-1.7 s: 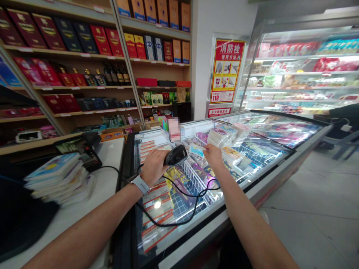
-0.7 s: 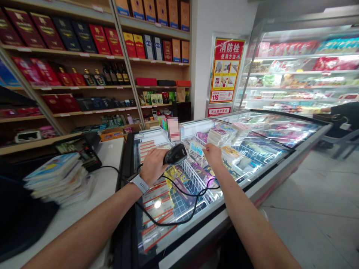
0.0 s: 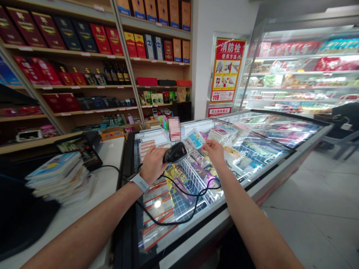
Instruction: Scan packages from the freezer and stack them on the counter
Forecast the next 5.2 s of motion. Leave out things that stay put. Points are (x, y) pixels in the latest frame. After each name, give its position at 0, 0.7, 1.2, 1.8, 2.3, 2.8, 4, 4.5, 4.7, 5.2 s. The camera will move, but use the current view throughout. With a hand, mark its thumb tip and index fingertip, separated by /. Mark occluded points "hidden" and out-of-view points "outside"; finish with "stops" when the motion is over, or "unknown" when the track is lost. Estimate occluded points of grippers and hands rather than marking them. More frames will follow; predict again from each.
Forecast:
clear package with blue label: (196, 140) (199, 135) (198, 136) (198, 136) (198, 136) (198, 137) (209, 137) (227, 145) (232, 151) (231, 152)
right hand: (202, 143)/(205, 143) (204, 141)/(207, 141) (203, 141)/(206, 141) (203, 141)/(206, 141) (203, 141)/(206, 141) (204, 141)/(206, 141) (215, 143)/(218, 142) (233, 148)/(235, 146) (240, 154)/(239, 151) (237, 158)/(237, 155)

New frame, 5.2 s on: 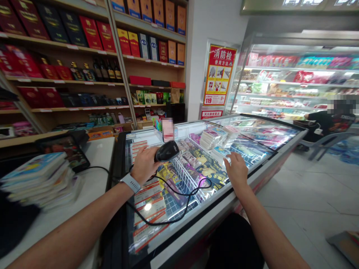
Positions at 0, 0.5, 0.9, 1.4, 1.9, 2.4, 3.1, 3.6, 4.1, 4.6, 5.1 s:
right hand: (226, 159)/(226, 156) (226, 158)/(226, 155) (224, 157)/(227, 151) (205, 151)/(207, 145) (164, 147)/(165, 139) (122, 163)/(126, 151) (56, 177)/(61, 156) (25, 190)/(25, 175) (44, 180)/(38, 182) (36, 183)/(29, 181) (51, 175)/(52, 174)

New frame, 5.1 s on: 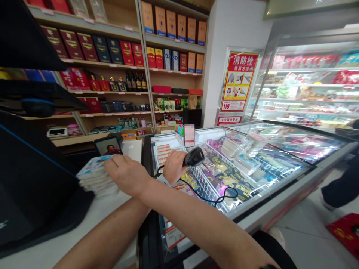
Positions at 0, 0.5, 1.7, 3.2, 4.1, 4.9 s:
clear package with blue and yellow label: (97, 164) (113, 161) (168, 148) (207, 155) (212, 159) (211, 157)
right hand: (111, 168)/(110, 168) (123, 164)/(121, 161) (178, 155)/(173, 147) (209, 155)/(209, 150) (218, 160)/(218, 157) (220, 160)/(218, 157)

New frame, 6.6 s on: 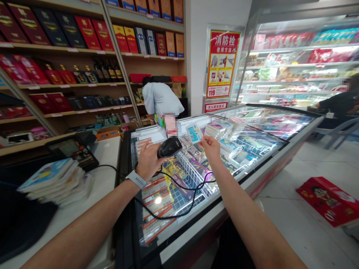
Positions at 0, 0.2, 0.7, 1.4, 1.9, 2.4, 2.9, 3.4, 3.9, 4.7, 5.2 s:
clear package with blue and yellow label: (194, 133) (194, 133) (194, 134) (194, 134) (216, 135) (230, 142) (228, 143) stops
right hand: (201, 138)/(202, 138) (201, 138)/(202, 138) (201, 138)/(202, 137) (201, 138)/(202, 138) (222, 140)/(222, 138) (238, 148)/(235, 145) (234, 148)/(231, 145) (233, 149)/(231, 145) (231, 149)/(232, 144) (213, 151)/(211, 144) (158, 157)/(150, 147)

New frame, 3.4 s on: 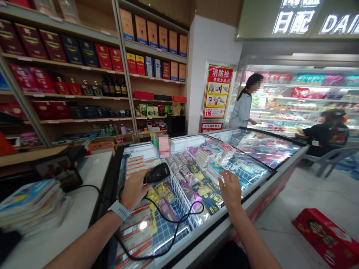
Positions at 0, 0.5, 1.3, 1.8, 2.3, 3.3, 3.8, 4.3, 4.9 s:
black corded barcode scanner: (158, 173) (158, 174) (159, 171) (153, 174) (160, 173) (159, 174) (160, 174) (164, 169) (160, 175)
clear package with blue and yellow label: (27, 197) (27, 197) (27, 197) (27, 197) (27, 197) (14, 206) (43, 202) (130, 173) (171, 162)
right hand: (221, 178)/(220, 173) (219, 178)/(220, 172) (201, 180)/(199, 172) (143, 187)/(137, 176) (87, 201)/(88, 188) (5, 226)/(13, 208) (44, 214)/(46, 201) (135, 184)/(133, 171) (179, 169)/(179, 165)

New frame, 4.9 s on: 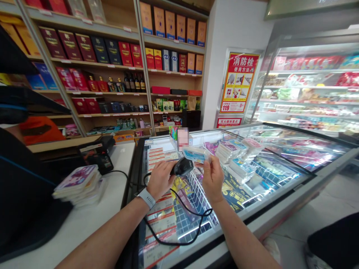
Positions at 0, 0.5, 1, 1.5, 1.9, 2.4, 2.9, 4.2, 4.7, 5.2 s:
clear package with blue and yellow label: (195, 155) (211, 154) (210, 161) (205, 167) (206, 170) (209, 167) (207, 158) (202, 152) stops
left hand: (172, 174)/(178, 164) (174, 173)/(178, 164) (173, 173)/(177, 165) (173, 172)/(177, 165) (173, 171)/(175, 164) (173, 170)/(174, 161) (174, 170)/(176, 160) (173, 170)/(175, 157) (173, 171)/(175, 163) (173, 172)/(175, 163)
right hand: (206, 162)/(204, 158) (213, 160)/(218, 157) (213, 164)/(212, 159) (208, 168)/(207, 161) (213, 172)/(213, 169) (216, 171)/(213, 165) (216, 165)/(216, 160) (209, 158)/(209, 155) stops

